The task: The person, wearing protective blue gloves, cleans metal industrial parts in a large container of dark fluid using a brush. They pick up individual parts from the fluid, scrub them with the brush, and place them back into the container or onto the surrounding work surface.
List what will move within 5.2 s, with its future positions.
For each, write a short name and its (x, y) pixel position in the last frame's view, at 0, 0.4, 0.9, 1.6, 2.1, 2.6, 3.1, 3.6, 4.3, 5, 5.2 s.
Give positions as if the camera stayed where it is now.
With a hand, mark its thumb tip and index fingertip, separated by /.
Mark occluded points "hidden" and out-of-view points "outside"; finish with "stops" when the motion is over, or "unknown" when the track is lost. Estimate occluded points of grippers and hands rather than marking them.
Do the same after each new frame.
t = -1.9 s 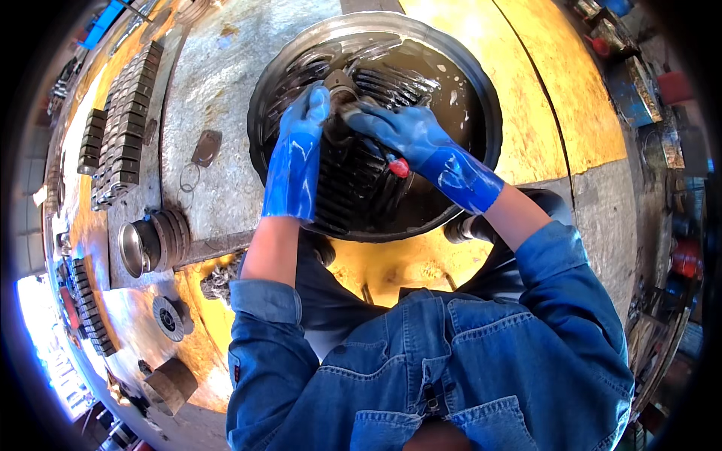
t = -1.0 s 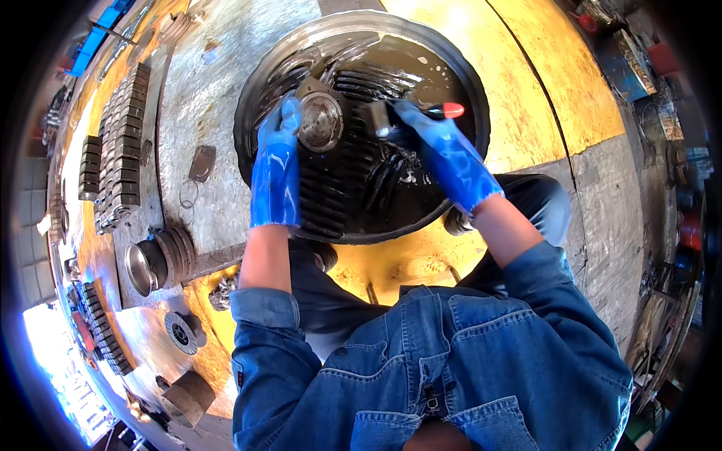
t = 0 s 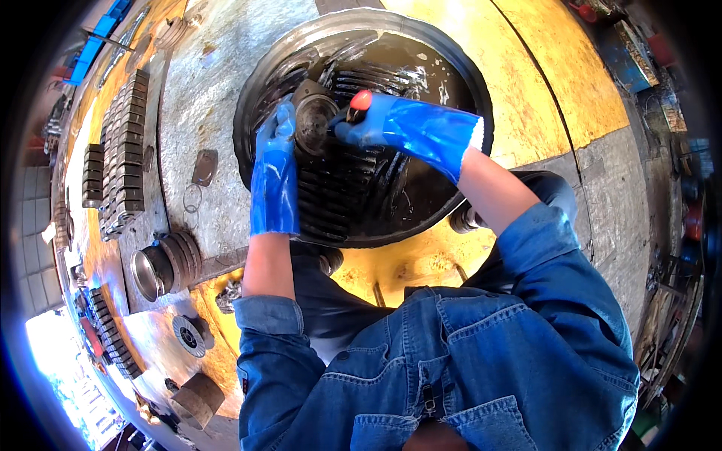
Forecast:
brush with red-tipped black handle: (350, 116) (342, 145) (421, 128) (391, 95) (425, 134) (371, 82) (381, 153) (404, 127) (384, 126) (418, 88) (413, 89)
dark metal plate with round boss: (314, 118) (320, 114) (320, 119) (319, 119) (322, 120) (321, 118) (320, 118) (320, 120) (321, 120) (315, 126) (326, 127)
left hand: (284, 108)/(291, 99) (300, 104)/(299, 96) (296, 105)/(296, 97) (296, 106)/(295, 96) (298, 104)/(298, 95) (284, 97)/(306, 90) (281, 98)/(301, 92) (285, 99)/(297, 93) (312, 108)/(303, 100) (309, 120)/(286, 119) (320, 129)/(300, 116)
right hand: (343, 132)/(346, 124) (343, 154)/(338, 138) (410, 127)/(413, 132) (384, 95)/(377, 93) (422, 125)/(412, 130) (373, 78)/(357, 69) (372, 158)/(360, 149) (395, 129)/(391, 126) (378, 118)/(367, 116) (414, 83)/(404, 83) (412, 84)/(402, 85)

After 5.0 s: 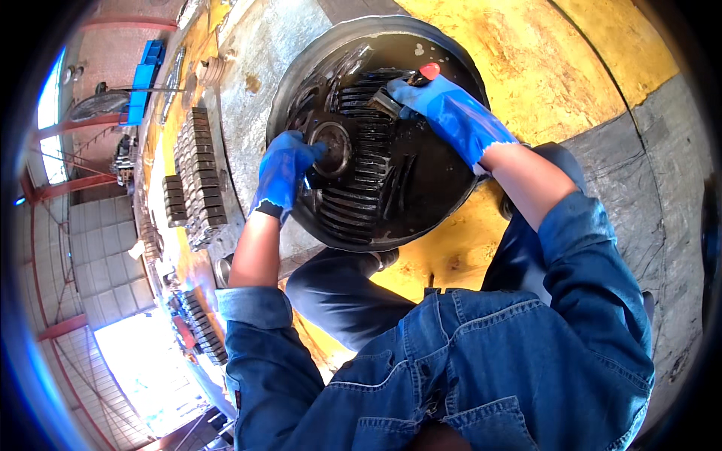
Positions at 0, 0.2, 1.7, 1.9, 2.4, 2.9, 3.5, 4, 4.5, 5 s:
brush with red-tipped black handle: (402, 90) (401, 91) (323, 141) (362, 107) (426, 113) (342, 116) (394, 163) (382, 130) (400, 140) (377, 129)
dark metal plate with round boss: (328, 147) (337, 145) (329, 171) (332, 162) (332, 161) (326, 163) (331, 161) (334, 158) stops
left hand: (319, 145)/(303, 146) (330, 150)/(313, 142) (292, 159)/(317, 145) (293, 161)/(319, 147) (291, 161)/(319, 148) (295, 160)/(314, 146) (304, 162)/(308, 149) (293, 154)/(316, 140) (311, 164)/(300, 146) (300, 158)/(312, 150)
right hand: (391, 88)/(390, 88) (393, 89)/(392, 89) (313, 150)/(314, 143) (345, 112)/(351, 106) (409, 116)/(418, 117) (334, 120)/(333, 116) (382, 166)/(386, 161) (361, 135)/(369, 133) (380, 148)/(386, 146) (364, 141)/(367, 137)

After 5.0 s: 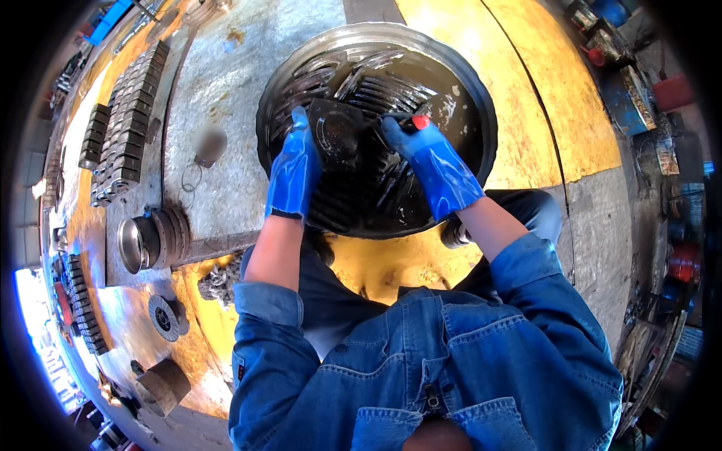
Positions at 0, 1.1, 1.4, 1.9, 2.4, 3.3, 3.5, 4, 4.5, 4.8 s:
brush with red-tipped black handle: (396, 124) (446, 170) (446, 173) (446, 175) (455, 176) (459, 165) (451, 173) (442, 177) stops
dark metal plate with round boss: (335, 133) (339, 133) (317, 112) (320, 119) (318, 127) (319, 114) (321, 122) (317, 119) stops
left hand: (302, 119)/(308, 119) (325, 107)/(333, 113) (308, 98)/(316, 111) (314, 104)/(314, 116) (322, 109)/(320, 121) (335, 112)/(327, 114) (322, 110)/(314, 124) (315, 119)/(311, 136) (316, 116)/(316, 121) (315, 117)/(314, 122)
right hand: (380, 129)/(379, 127) (439, 170)/(440, 162) (440, 172)/(441, 163) (440, 174)/(440, 165) (444, 172)/(443, 164) (452, 170)/(455, 163) (443, 173)/(443, 161) (438, 178)/(438, 167) stops

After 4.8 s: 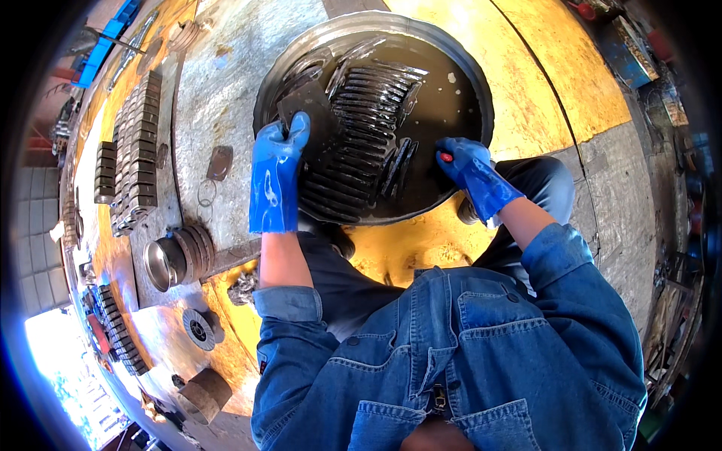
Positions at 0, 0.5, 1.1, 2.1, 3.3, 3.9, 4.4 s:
dark metal plate with round boss: (309, 117) (309, 117) (310, 118) (309, 118) (309, 118) (298, 122) (283, 121)
left hand: (306, 118)/(307, 122) (306, 118)/(307, 124) (307, 119)/(307, 125) (308, 119)/(307, 127) (308, 119)/(306, 133) (301, 114)/(304, 126) (273, 101)/(281, 108)

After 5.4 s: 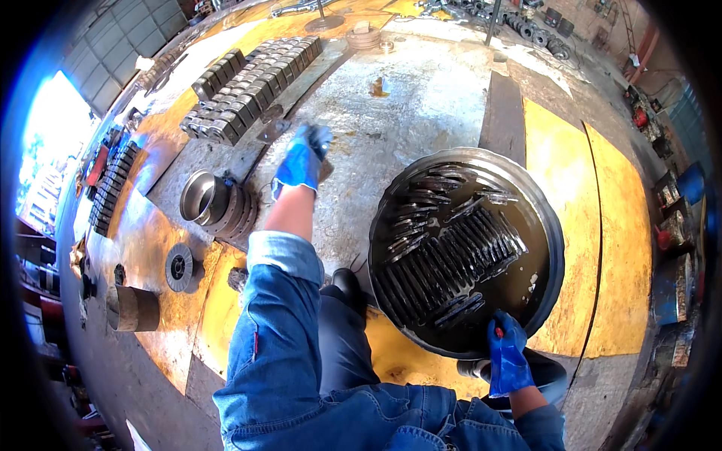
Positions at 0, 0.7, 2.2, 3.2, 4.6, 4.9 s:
brush with red-tipped black handle: (498, 329) (486, 312) (535, 269) (495, 273) (491, 231) (480, 224)
dark metal plate with round boss: hidden hidden (500, 228) (508, 249) (445, 233) (439, 236)
left hand: (304, 124)/(316, 125) (441, 223)/(447, 225) (482, 263)/(493, 240) (515, 251)/(503, 239) (433, 244)/(442, 227) (434, 243)/(443, 226)
right hand: (494, 322)/(498, 313) (485, 308)/(489, 298) (532, 271)/(531, 269) (499, 280)/(496, 280) (486, 222)/(483, 222) (476, 217)/(472, 216)

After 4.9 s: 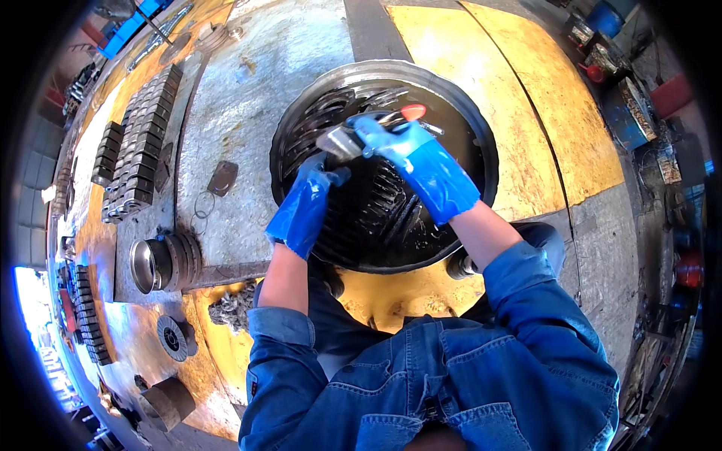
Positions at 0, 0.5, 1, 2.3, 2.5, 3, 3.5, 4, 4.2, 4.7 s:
brush with red-tipped black handle: (372, 130) (449, 148) (396, 125) (424, 168) (377, 158) (436, 175) (383, 171) (388, 180) (421, 165) (425, 160)
left hand: (345, 173)/(347, 154) (349, 162)/(350, 151) (324, 147)/(327, 148) (320, 141)/(323, 140) (318, 141)/(322, 141) (315, 145)/(319, 144) stops
right hand: (363, 125)/(362, 128) (437, 144)/(438, 150) (385, 122)/(386, 125) (413, 164)/(412, 165) (372, 163)/(366, 150) (424, 170)/(424, 172) (374, 163)/(370, 167) (383, 170)/(377, 166) (412, 158)/(410, 157) (413, 154)/(409, 156)

